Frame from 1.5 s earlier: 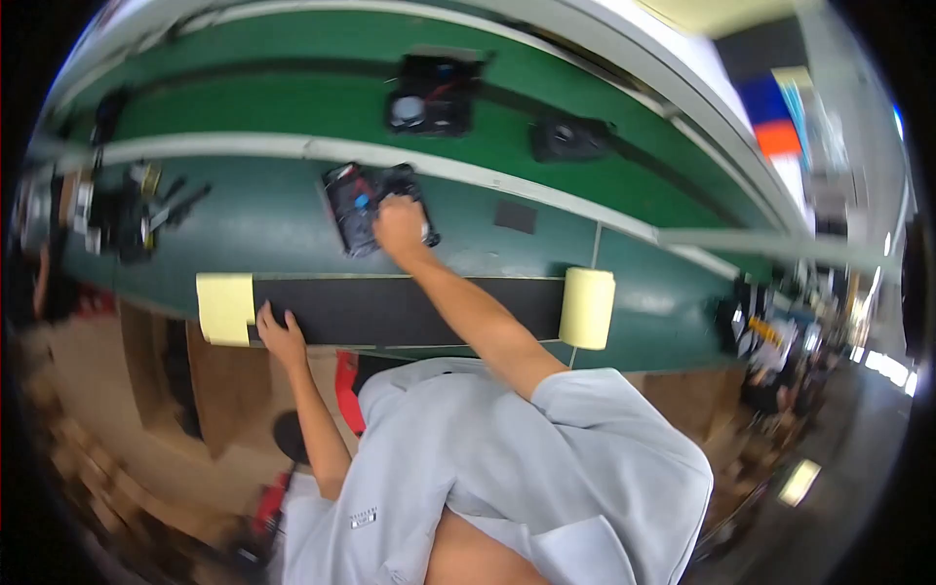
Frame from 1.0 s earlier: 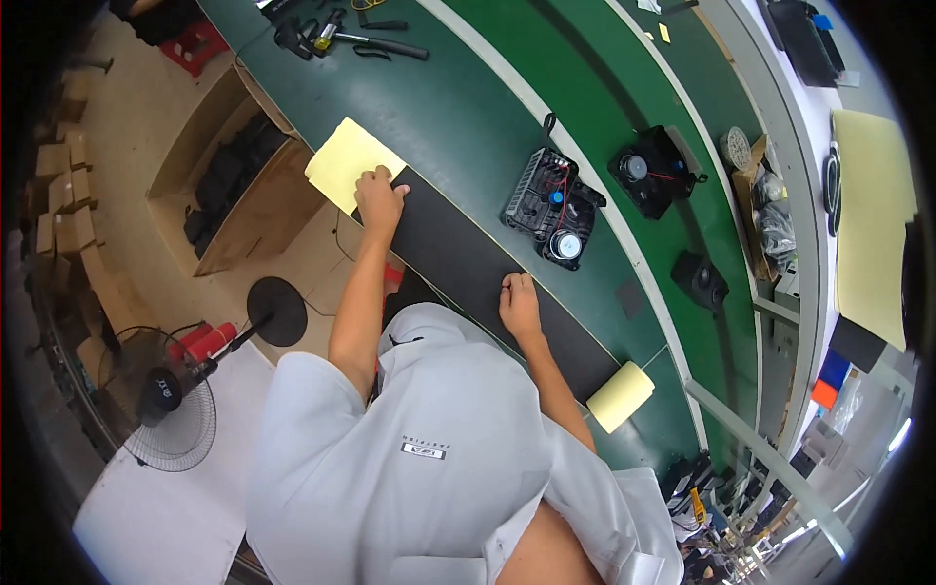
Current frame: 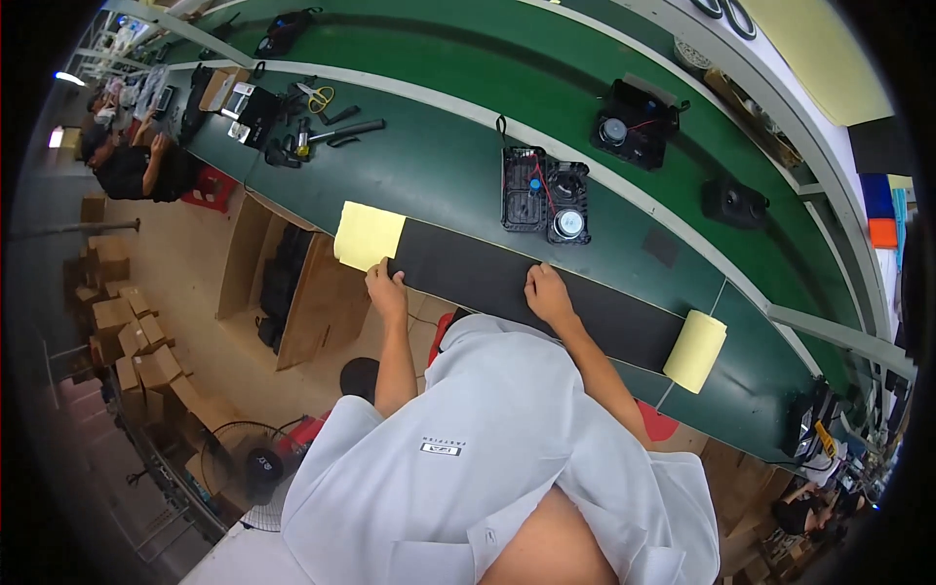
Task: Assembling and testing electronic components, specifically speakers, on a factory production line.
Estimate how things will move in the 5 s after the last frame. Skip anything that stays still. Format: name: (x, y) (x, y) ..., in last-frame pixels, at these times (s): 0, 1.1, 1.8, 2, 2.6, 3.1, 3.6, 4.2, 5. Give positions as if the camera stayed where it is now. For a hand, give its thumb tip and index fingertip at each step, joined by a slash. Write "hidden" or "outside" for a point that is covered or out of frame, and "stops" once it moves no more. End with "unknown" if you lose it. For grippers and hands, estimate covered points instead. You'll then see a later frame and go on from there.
black foam strip roll with yellow backing: (505, 284) (540, 297) stops
left hand: (400, 273)/(385, 258) (563, 222)/(560, 189) (572, 248)/(580, 206) (583, 243)/(587, 198) (533, 197)/(544, 185) (540, 181)/(548, 171) (523, 166)/(525, 154) (526, 174)/(519, 164) (526, 178)/(510, 156)
right hand: (531, 283)/(533, 280) (524, 286)/(526, 280) (604, 228)/(578, 233) (606, 191)/(582, 189) (575, 179)/(586, 170) (587, 167)/(588, 158) (551, 178)/(575, 156) (534, 197)/(548, 157) (529, 201)/(547, 161)

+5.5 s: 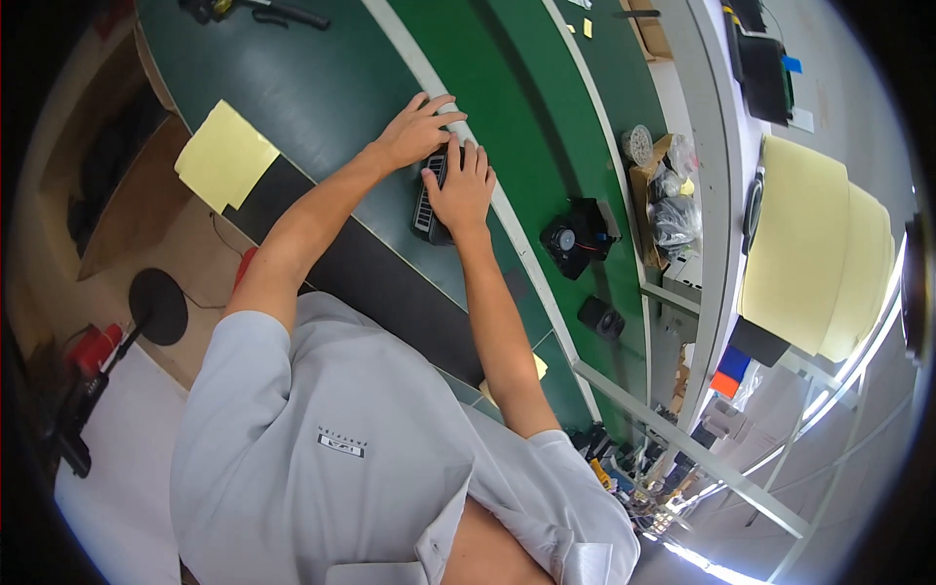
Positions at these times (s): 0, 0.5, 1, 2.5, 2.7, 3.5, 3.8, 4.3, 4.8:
black solar speaker with strap: (443, 193) (473, 236) (465, 248) (630, 384) (569, 327) (594, 215) hidden hidden hidden
black solar speaker with strap: (578, 237) (578, 237) (578, 237) (578, 237) (578, 237) (578, 237) (578, 237) (591, 303) (583, 290)
left hand: (444, 142)/(447, 139) (460, 185)/(432, 189) (461, 184)/(444, 184) (569, 247)/(565, 213) (514, 241)/(509, 213) (536, 167)/(586, 171) (533, 177)/(579, 171) (543, 152)/(569, 150) (353, 221)/(365, 203)
right hand: (430, 171)/(457, 138) (507, 221)/(497, 227) (467, 228)/(471, 230) (553, 343)/(562, 301) (503, 305)/(528, 284) (569, 296)/(569, 295) (587, 284)/(587, 282) (599, 294)/(602, 293) (594, 267)/(601, 258)

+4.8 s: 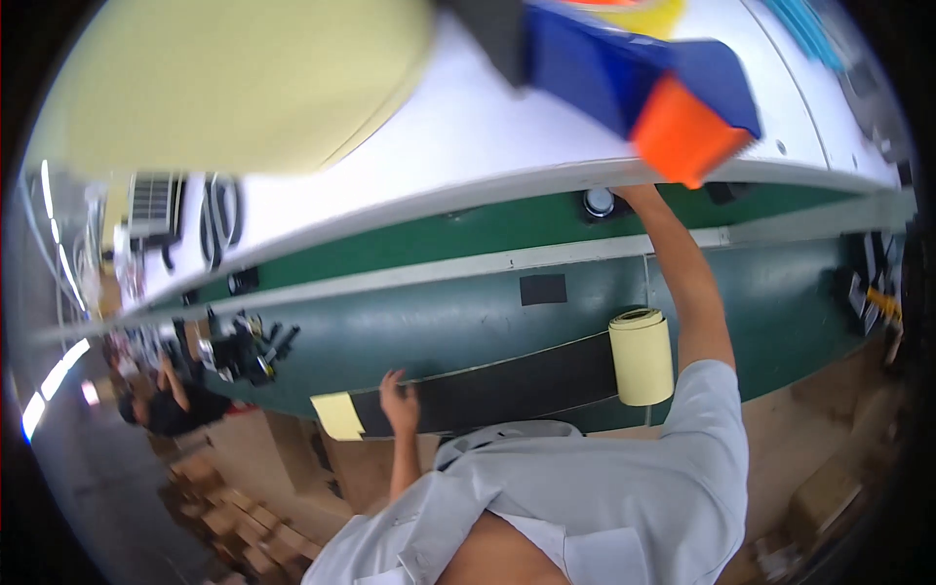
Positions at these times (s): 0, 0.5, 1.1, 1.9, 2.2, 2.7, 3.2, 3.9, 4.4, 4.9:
black solar speaker with strap: (608, 200) (492, 284) (411, 305) (399, 312) (399, 312) (398, 311) (400, 321) (408, 301) (414, 304) (402, 309)
black foam strip roll with yellow backing: (500, 392) (500, 392) (477, 366) (476, 387) stops
left hand: (409, 387)/(401, 374) (386, 402)/(378, 395) (366, 397)/(361, 398) (440, 308)/(427, 294) (437, 310)/(426, 292) (443, 341)/(437, 307) (428, 343)/(387, 315) (399, 309)/(402, 307) (406, 304)/(411, 302) (388, 315)/(369, 316)
right hand: (600, 160)/(592, 145) (484, 308)/(488, 306) (425, 322)/(420, 321) (499, 388)/(499, 387) (497, 390)/(497, 390) (488, 377)/(487, 380) (432, 291)/(420, 297) (393, 299)/(405, 271) (402, 299)/(409, 274) (409, 305)/(399, 268)

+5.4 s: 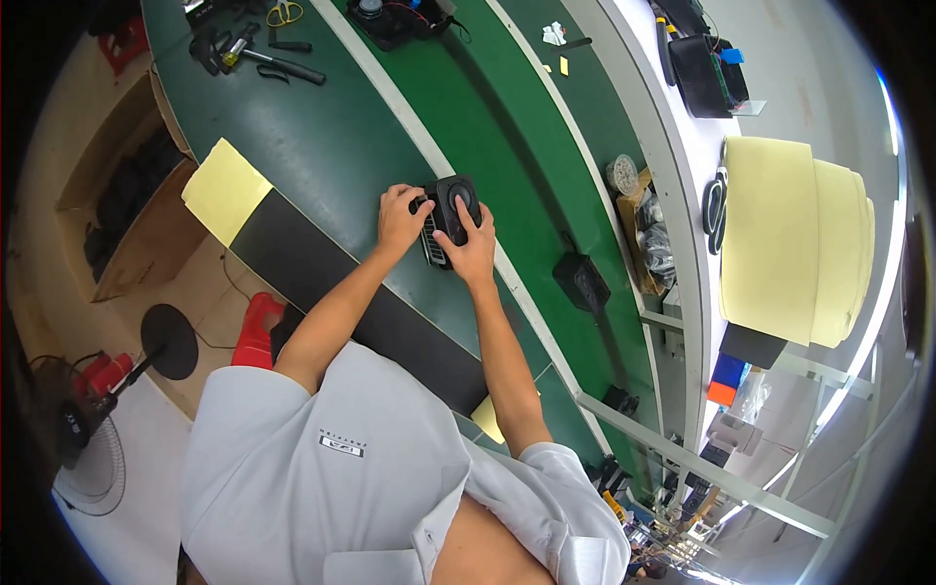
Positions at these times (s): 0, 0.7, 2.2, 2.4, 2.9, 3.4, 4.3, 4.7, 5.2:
black solar speaker with strap: (450, 221) (451, 221) (439, 240) (437, 240) (437, 239) (435, 239) (435, 242) (430, 248) (421, 265)
left hand: (430, 204)/(422, 191) (422, 201)/(417, 182) (424, 276)/(474, 243) (421, 275)/(472, 244) (423, 279)/(472, 246) (418, 279)/(471, 249) (451, 193)/(429, 184) (434, 204)/(419, 202) (435, 216)/(426, 213)
right hand: (436, 235)/(460, 198) (432, 237)/(457, 200) (470, 270)/(481, 262) (473, 268)/(483, 262) (469, 266)/(472, 267) (468, 269)/(470, 265) (468, 250)/(474, 247) (443, 252)/(458, 251) (419, 270)/(439, 246)

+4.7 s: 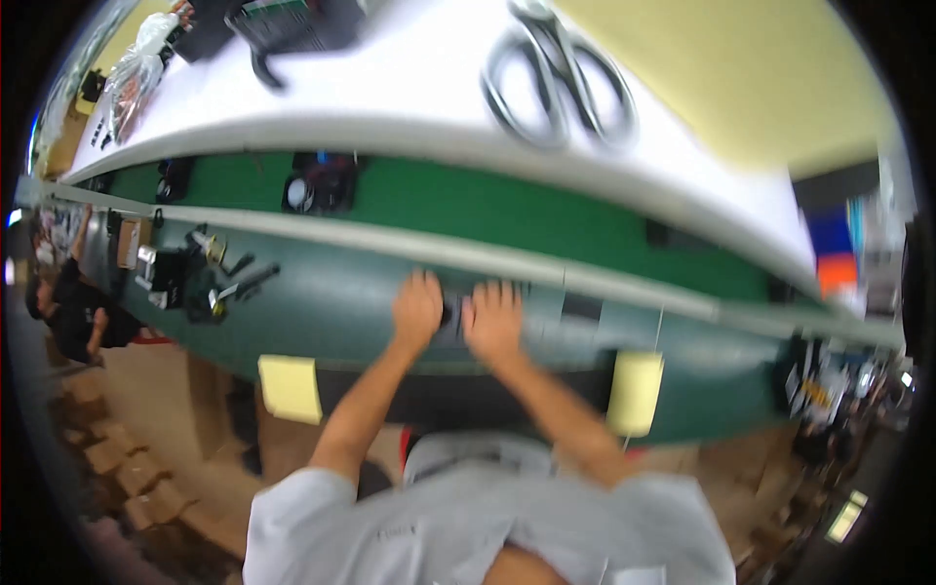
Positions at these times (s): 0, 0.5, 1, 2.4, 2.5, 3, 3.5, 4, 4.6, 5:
black solar speaker with strap: (455, 312) (461, 335) (439, 311) (474, 347) (473, 351) (491, 318) (497, 331) (500, 342) (490, 347) (513, 342)
left hand: (427, 276)/(420, 282) (430, 290)/(425, 291) (368, 304)/(416, 290) (413, 321)/(446, 323) (423, 321)/(449, 325) (448, 278)/(444, 287) (474, 287)/(460, 288) (471, 311)/(463, 314) (480, 328)/(472, 330) (510, 302)/(494, 301)
right hand: (464, 309)/(477, 295) (462, 335)/(472, 294) (466, 317)/(448, 285) (493, 349)/(469, 331) (493, 353)/(474, 319) (504, 289)/(509, 282) (518, 303)/(520, 306) (487, 313)/(497, 310) (489, 332)/(497, 324) (539, 314)/(554, 304)

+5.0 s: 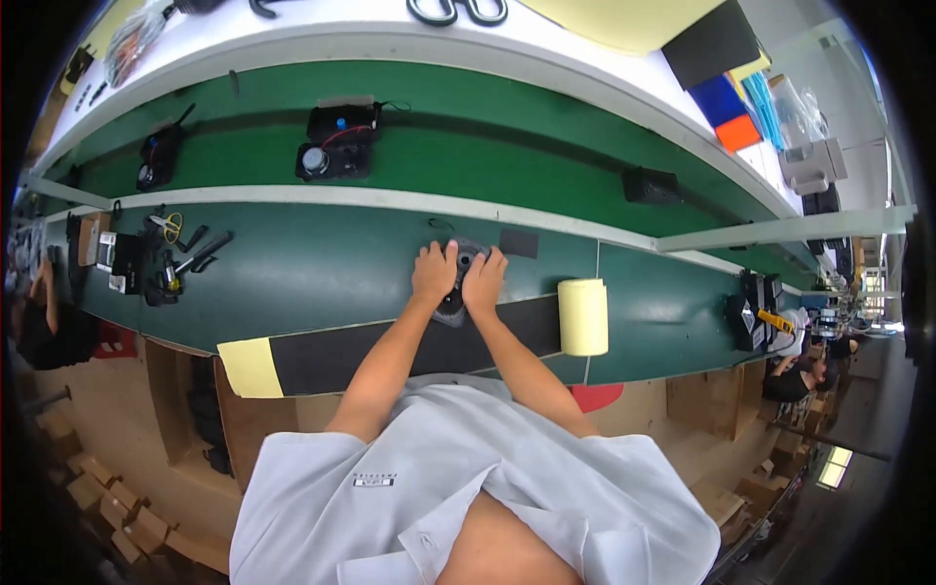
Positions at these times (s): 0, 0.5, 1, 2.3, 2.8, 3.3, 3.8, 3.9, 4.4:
black solar speaker with strap: (458, 281) (459, 286) (463, 273) (496, 210) (552, 162) (571, 172) stops
black foam strip roll with yellow backing: (424, 345) (424, 345) (424, 345) (424, 345) (424, 345) (413, 351) (389, 343) stops
left hand: (452, 246)/(438, 249) (450, 254)/(436, 255) (456, 291)/(448, 233) (436, 294)/(414, 271) (340, 387)/(320, 387) (296, 372)/(281, 370) (291, 325)/(274, 323) (293, 308)/(277, 310) (290, 324)/(278, 321)
right hand: (481, 253)/(494, 245) (474, 256)/(491, 254) (474, 309)/(491, 245) (497, 237)/(522, 189) (541, 187)/(548, 158) (507, 231)/(514, 217) (448, 317)/(450, 321) stops

